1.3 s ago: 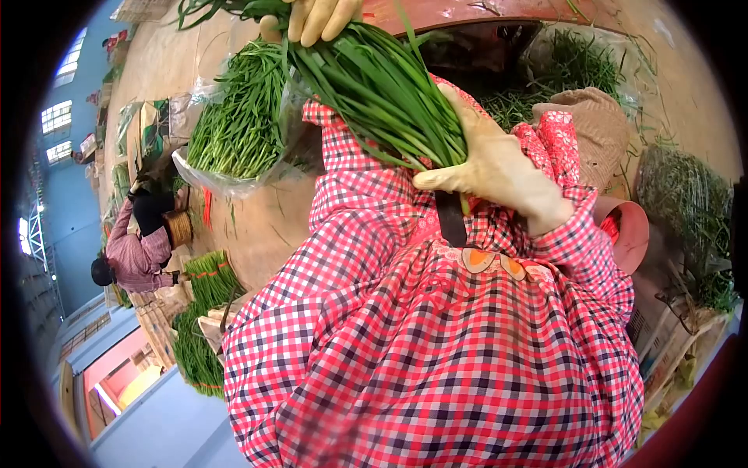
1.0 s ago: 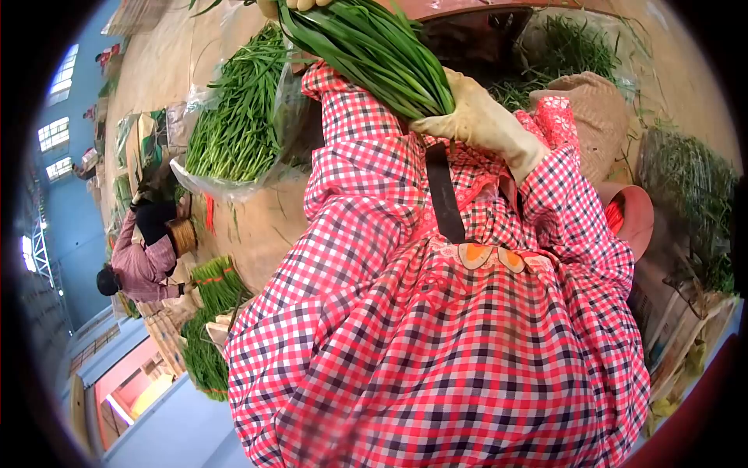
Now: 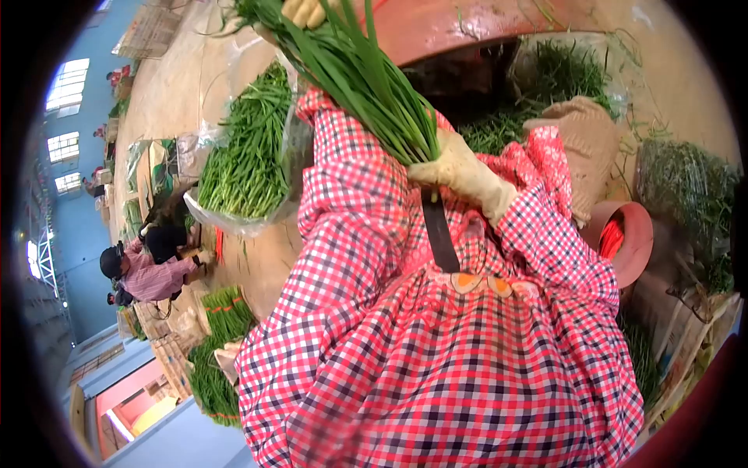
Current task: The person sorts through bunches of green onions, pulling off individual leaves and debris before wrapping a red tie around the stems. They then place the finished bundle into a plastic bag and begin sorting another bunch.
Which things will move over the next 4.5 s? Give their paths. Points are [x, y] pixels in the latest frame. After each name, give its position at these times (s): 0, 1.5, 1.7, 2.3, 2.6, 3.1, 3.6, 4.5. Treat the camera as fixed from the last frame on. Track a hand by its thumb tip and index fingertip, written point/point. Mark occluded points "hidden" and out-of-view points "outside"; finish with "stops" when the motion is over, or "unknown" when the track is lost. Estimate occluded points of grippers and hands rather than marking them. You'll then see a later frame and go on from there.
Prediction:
bunch of green onions: [356, 82] outside outside outside outside outside outside outside
left hand: [252, 35]/outside outside outside [533, 1]/outside outside outside outside outside
right hand: [409, 169]/[401, 143] [555, 14]/outside [580, 93]/[564, 49] outside outside outside outside [527, 90]/[499, 111]

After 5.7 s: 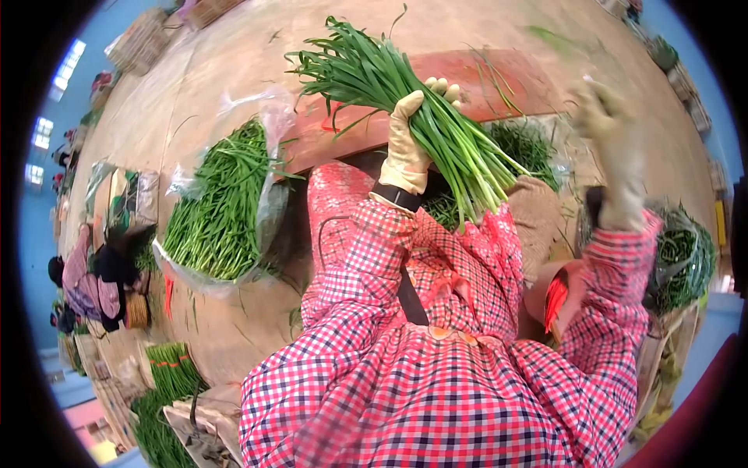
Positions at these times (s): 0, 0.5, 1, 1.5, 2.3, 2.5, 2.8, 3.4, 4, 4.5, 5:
bunch of green onions: [409, 99] [408, 91] [425, 96] [429, 88] [449, 109] [442, 127] [420, 115] [430, 122] [411, 112] [377, 97] [378, 108]
left hand: [419, 93]/[432, 80] [428, 102]/[449, 92] [446, 114]/[463, 107] [461, 129]/[469, 116] [465, 145]/[471, 131] [455, 143]/[462, 130] [429, 120]/[437, 103] [438, 113]/[446, 106] [421, 98]/[426, 97] [412, 99]/[408, 93] [378, 88]/[384, 83]
right hand: [580, 94]/[575, 92] [504, 182]/[508, 173] [489, 114]/[474, 89] [455, 81]/[445, 50] [461, 68]/[448, 46] [514, 62]/[510, 49] [516, 125]/[511, 119] [464, 121]/[452, 100] [473, 173]/[475, 153] [480, 160]/[482, 153] [526, 182]/[532, 172]

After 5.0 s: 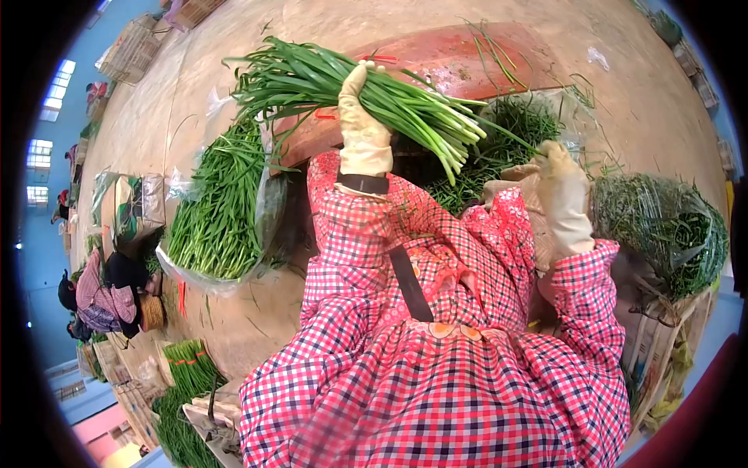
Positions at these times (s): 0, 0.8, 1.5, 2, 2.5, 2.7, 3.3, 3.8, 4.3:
bunch of green onions: [362, 94] [362, 96] [319, 99] [301, 57] [316, 61] [340, 52] [361, 49] [344, 56] [330, 75]
left hand: [360, 72]/[366, 65] [352, 79]/[359, 58] [340, 100]/[340, 80] [333, 57]/[331, 47] [321, 46]/[326, 46] [330, 41]/[339, 35] [358, 30]/[358, 20] [323, 33]/[334, 31] [321, 115]/[314, 108]
right hand: [533, 164]/[539, 153] [488, 167]/[488, 155] [386, 195]/[427, 107] [359, 113]/[376, 59] [350, 90]/[353, 65] [359, 90]/[365, 57] [366, 100]/[371, 65] [356, 99]/[359, 75] [372, 103]/[375, 98]

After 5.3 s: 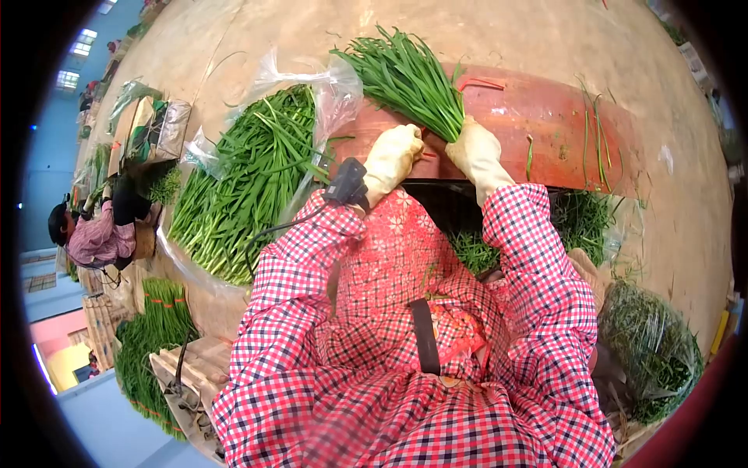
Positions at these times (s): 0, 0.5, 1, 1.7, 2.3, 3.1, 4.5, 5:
bunch of green onions: [415, 88] [425, 88] [431, 96] [441, 109] [436, 108] [416, 91] stops
red tie: [465, 84] [482, 109] [497, 108] stops
left hand: [421, 151]/[417, 146] [419, 149]/[417, 143] [422, 130]/[438, 96] [404, 146]/[443, 98] [405, 116]/[412, 102] [264, 230]/[262, 208] [329, 159]/[315, 131] [304, 152]/[293, 140]
right hand: [453, 144]/[467, 128] [468, 151]/[483, 122] [455, 160]/[490, 132] [478, 162]/[480, 157] [447, 174]/[453, 156] [296, 108]/[309, 85] [355, 114]/[361, 116] [308, 127]/[308, 119]

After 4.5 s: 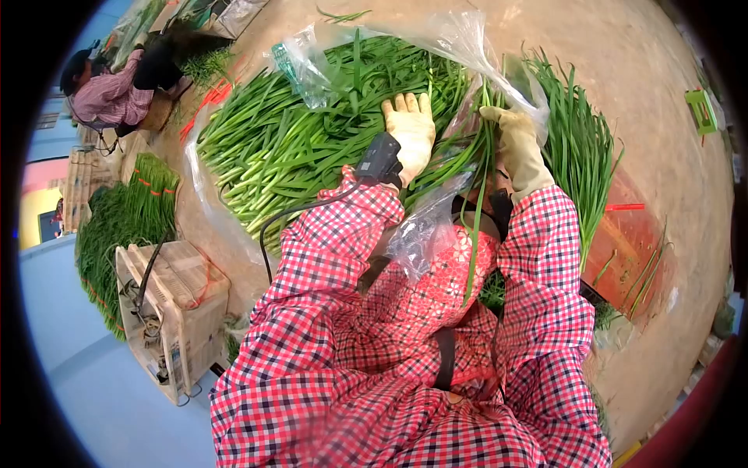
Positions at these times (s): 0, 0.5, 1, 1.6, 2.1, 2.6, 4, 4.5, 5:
left hand: [418, 130]/[417, 93] [396, 109]/[386, 88] [390, 103]/[380, 76] [407, 114]/[408, 102] [392, 102]/[392, 101] [384, 111]/[375, 100] [399, 121]/[406, 93] [427, 144]/[428, 111] [448, 122]/[429, 68]
right hand: [481, 108]/[484, 113] [426, 93]/[426, 81] [453, 79]/[462, 82] [426, 90]/[450, 101] [411, 77]/[425, 82] [461, 63]/[466, 84] [466, 53]/[469, 63] [443, 35]/[455, 44] [462, 49]/[467, 56]

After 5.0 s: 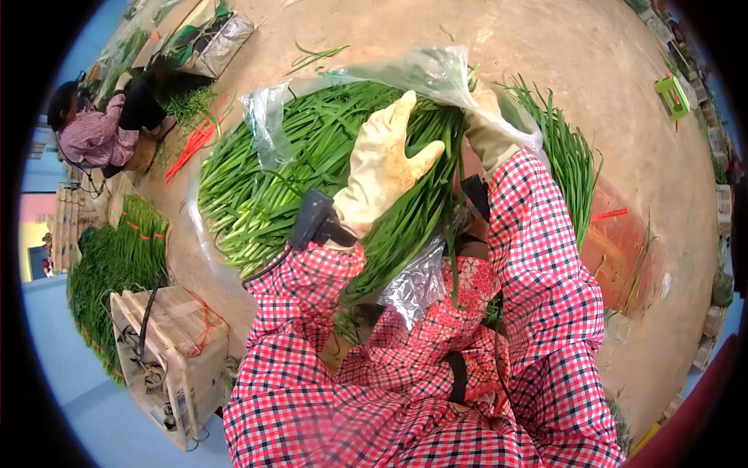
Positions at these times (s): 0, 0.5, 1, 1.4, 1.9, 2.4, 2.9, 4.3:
bunch of green onions: [415, 193] [424, 166] [401, 166] [402, 167] [406, 173] [395, 167] [276, 144] [581, 357]
left hand: [434, 147]/[412, 98] [441, 135]/[408, 121] [423, 147]/[412, 111] [418, 145]/[408, 110] [422, 151]/[417, 126] [388, 129]/[388, 110] [85, 153]/[87, 121] [552, 349]/[564, 315]
right hand: [439, 75]/[443, 80] [416, 104]/[426, 95] [475, 38]/[457, 48] [426, 118]/[433, 89] [422, 104]/[397, 102] [446, 113]/[426, 94] [440, 153]/[434, 143] [586, 361]/[582, 343]

